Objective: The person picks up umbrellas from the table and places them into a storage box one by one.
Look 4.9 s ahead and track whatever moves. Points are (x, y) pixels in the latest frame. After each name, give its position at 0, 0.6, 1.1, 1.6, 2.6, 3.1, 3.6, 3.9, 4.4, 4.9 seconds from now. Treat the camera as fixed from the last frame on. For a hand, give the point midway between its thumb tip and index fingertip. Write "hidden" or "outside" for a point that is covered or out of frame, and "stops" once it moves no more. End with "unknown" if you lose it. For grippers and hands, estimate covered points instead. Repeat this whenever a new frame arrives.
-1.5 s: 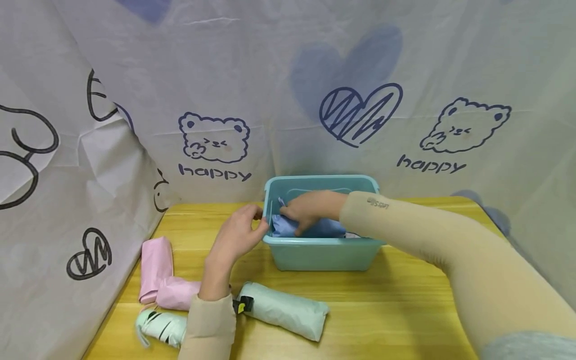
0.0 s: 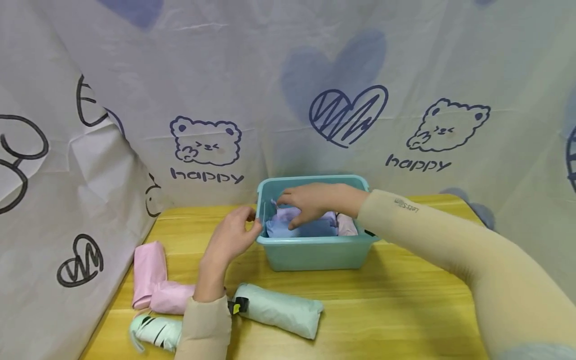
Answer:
left hand: (260, 219) (260, 219) (260, 218) (260, 218) (259, 219) (257, 219) (251, 220) (260, 239) (290, 288) (292, 306)
right hand: (281, 214) (308, 190) (350, 186) (369, 201) (367, 214) stops

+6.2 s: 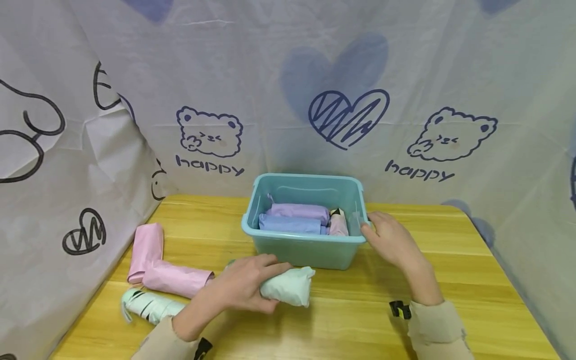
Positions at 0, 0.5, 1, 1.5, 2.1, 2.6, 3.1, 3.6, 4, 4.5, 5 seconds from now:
plain mint green folded umbrella: (270, 282) (281, 251) (298, 213) (304, 214) (302, 224) (303, 228) (302, 230) (297, 228) stops
left hand: (283, 280) (294, 252) (307, 216) (314, 215) (313, 223) (305, 221) (301, 224) (300, 224) (288, 209) (245, 200) (185, 202)

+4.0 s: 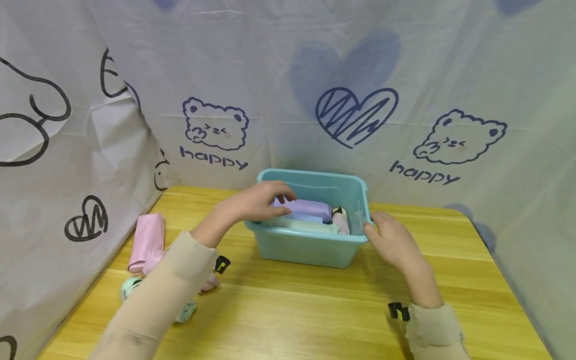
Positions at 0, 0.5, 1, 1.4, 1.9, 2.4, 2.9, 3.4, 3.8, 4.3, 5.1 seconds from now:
pink folded umbrella with loop strap: (148, 241) (148, 241) (148, 241) (148, 241) (149, 242) (148, 242) (146, 226) (161, 204) (191, 192) (241, 182) (294, 185)
left hand: (291, 205) (249, 195) (188, 194) (160, 213) (156, 231) (155, 237) (154, 221) (168, 198) (194, 186) (242, 174) (294, 178)

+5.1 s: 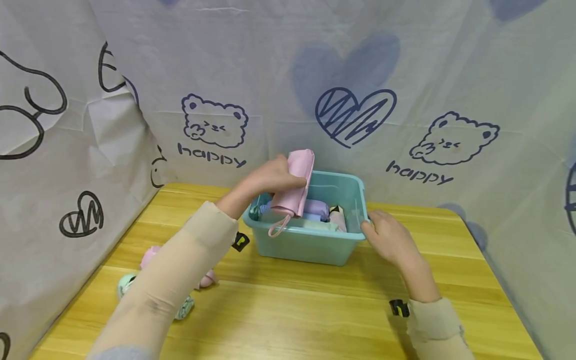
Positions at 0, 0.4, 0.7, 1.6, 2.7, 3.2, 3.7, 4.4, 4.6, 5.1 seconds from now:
pink folded umbrella with loop strap: (294, 183) (309, 186) (321, 191) (344, 217) (344, 212) stops
pink folded umbrella: (203, 279) (203, 279) (203, 279) (203, 279) (203, 279) (203, 279) (203, 279) (203, 279) (179, 264) (179, 265)
left hand: (294, 177) (311, 184) (322, 188) (343, 209) (329, 174) (285, 187) (240, 211) (205, 247) (198, 261) (189, 269)

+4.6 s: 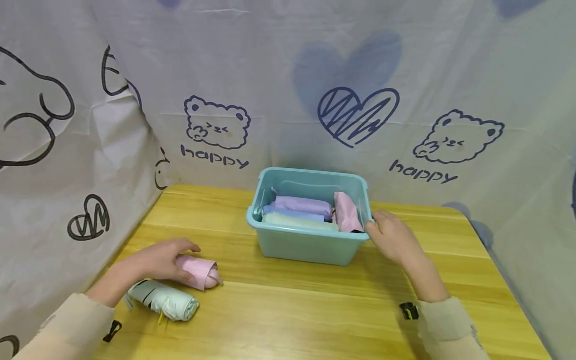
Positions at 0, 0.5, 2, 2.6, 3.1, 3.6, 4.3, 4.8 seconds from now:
pink folded umbrella: (185, 269) (185, 269) (206, 246) (221, 219) (254, 191) (291, 175) (318, 181) (314, 189)
left hand: (202, 262) (194, 270) (213, 246) (226, 220) (255, 197) (286, 183) (314, 185) (311, 188)

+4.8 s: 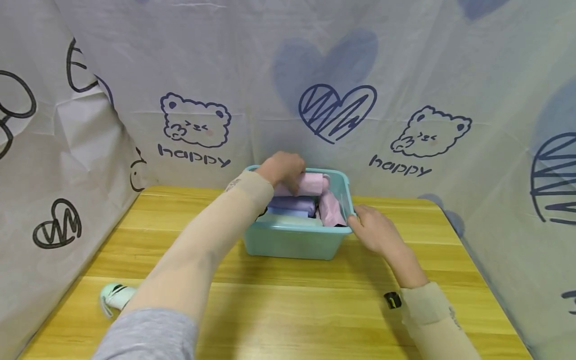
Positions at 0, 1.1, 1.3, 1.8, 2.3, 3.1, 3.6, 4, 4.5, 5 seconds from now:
pink folded umbrella: (297, 185) (291, 192) (291, 192) stops
mint umbrella with black stripes: (121, 297) (121, 297) (121, 297) (121, 297) (121, 297) (121, 297) (121, 297) (121, 297) (121, 297) (134, 310)
left hand: (294, 185) (284, 185) (285, 182) (294, 177) (298, 162) (248, 191) (215, 224) (190, 249) (173, 281) (164, 305)

